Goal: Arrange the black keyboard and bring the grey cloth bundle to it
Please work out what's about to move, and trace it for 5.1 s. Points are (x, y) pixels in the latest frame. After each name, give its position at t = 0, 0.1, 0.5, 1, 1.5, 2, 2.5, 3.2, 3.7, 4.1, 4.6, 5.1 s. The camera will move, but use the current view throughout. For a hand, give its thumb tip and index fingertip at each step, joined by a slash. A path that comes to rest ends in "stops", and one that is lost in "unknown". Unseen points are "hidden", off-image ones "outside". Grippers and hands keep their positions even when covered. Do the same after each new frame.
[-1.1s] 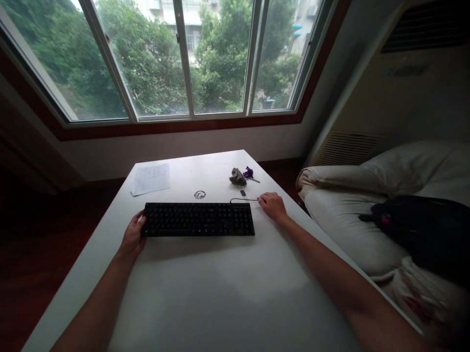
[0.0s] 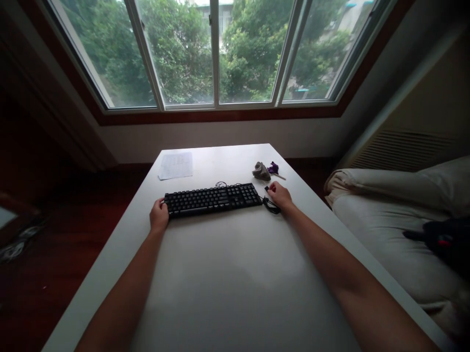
black keyboard: (213, 199) (215, 199) (219, 202) (221, 202) (223, 204) (224, 204) (224, 206) (227, 213) stops
black wire keycap puller: (267, 188) (270, 186) (244, 179) (192, 177) (174, 185) (172, 189) (180, 185) (172, 194) (176, 195) (175, 195) (174, 193) (174, 191)
left hand: (167, 204)/(167, 199) (169, 204)/(168, 198) (174, 203)/(174, 196) (177, 205)/(174, 198) (177, 206)/(175, 201) (178, 207)/(172, 196) (177, 209)/(176, 196) (178, 210)/(175, 193) (179, 207)/(179, 200) (178, 204)/(177, 200) (178, 204)/(173, 194) (179, 204)/(175, 198)
right hand: (271, 191)/(271, 189) (273, 190)/(271, 188) (252, 183)/(247, 183) (190, 176)/(191, 175) (175, 178)/(175, 180) (170, 185)/(171, 187) (177, 178)/(178, 181) (173, 190)/(172, 191) (179, 194)/(175, 194) (174, 195)/(173, 196) (171, 191)/(170, 191) (173, 191)/(173, 191)

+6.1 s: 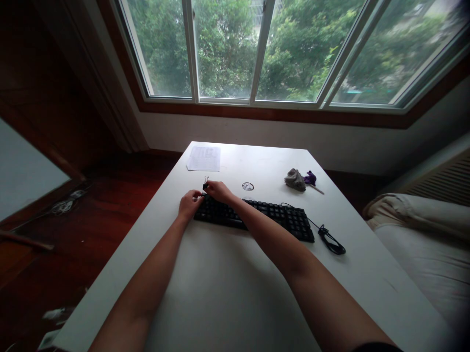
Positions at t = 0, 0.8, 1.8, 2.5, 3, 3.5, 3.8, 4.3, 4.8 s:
black keyboard: (252, 217) (252, 217) (252, 217) (252, 216) (253, 215) (253, 215) (252, 215) (253, 216) (239, 206)
black wire keycap puller: (206, 185) (207, 183) hidden (229, 191) (296, 192) (316, 202) (314, 203) (319, 205) (319, 205)
left hand: (203, 197)/(202, 195) (203, 197)/(203, 194) (202, 198)/(202, 195) (201, 197)/(204, 192) (202, 198)/(205, 192) (203, 198)/(205, 192) (202, 198)/(205, 192) (202, 198)/(204, 192) (197, 195)/(195, 187)
right hand: (206, 190)/(205, 190) (207, 189)/(206, 189) (207, 198)/(204, 196) (224, 190)/(223, 190) (290, 189)/(286, 187) (318, 205)/(311, 197) (322, 207)/(310, 197) (306, 210)/(303, 210) (287, 206)/(285, 206)

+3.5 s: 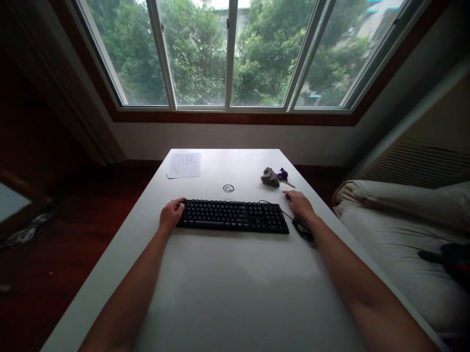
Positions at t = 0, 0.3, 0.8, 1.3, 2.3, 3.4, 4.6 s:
black keyboard: (233, 215) (232, 215) (232, 215) (219, 208) (218, 205) (219, 198) (189, 201)
left hand: (183, 205)/(185, 198) (183, 205)/(185, 198) (182, 205)/(184, 198) (177, 202)/(175, 194) (176, 206)/(172, 198) (178, 196)/(179, 194) (158, 199)/(152, 197)
right hand: (289, 198)/(283, 192) (293, 199)/(282, 192) (278, 203)/(277, 204) (262, 202)/(260, 203) (263, 206)/(262, 205) (263, 198)/(262, 198) (269, 180)/(269, 175)

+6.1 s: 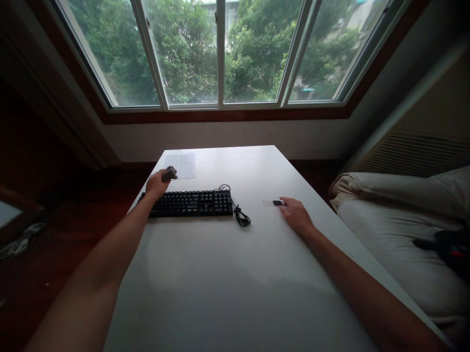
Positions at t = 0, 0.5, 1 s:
black wire keycap puller: (276, 202) (267, 197) (200, 181)
grey cloth bundle with purple brush: (169, 174) (165, 185) (166, 183)
left hand: (173, 181)/(170, 173) (160, 188)/(160, 180) (160, 189)/(161, 180)
right hand: (281, 205)/(278, 197) (273, 200)/(270, 197) (208, 183)/(205, 182)

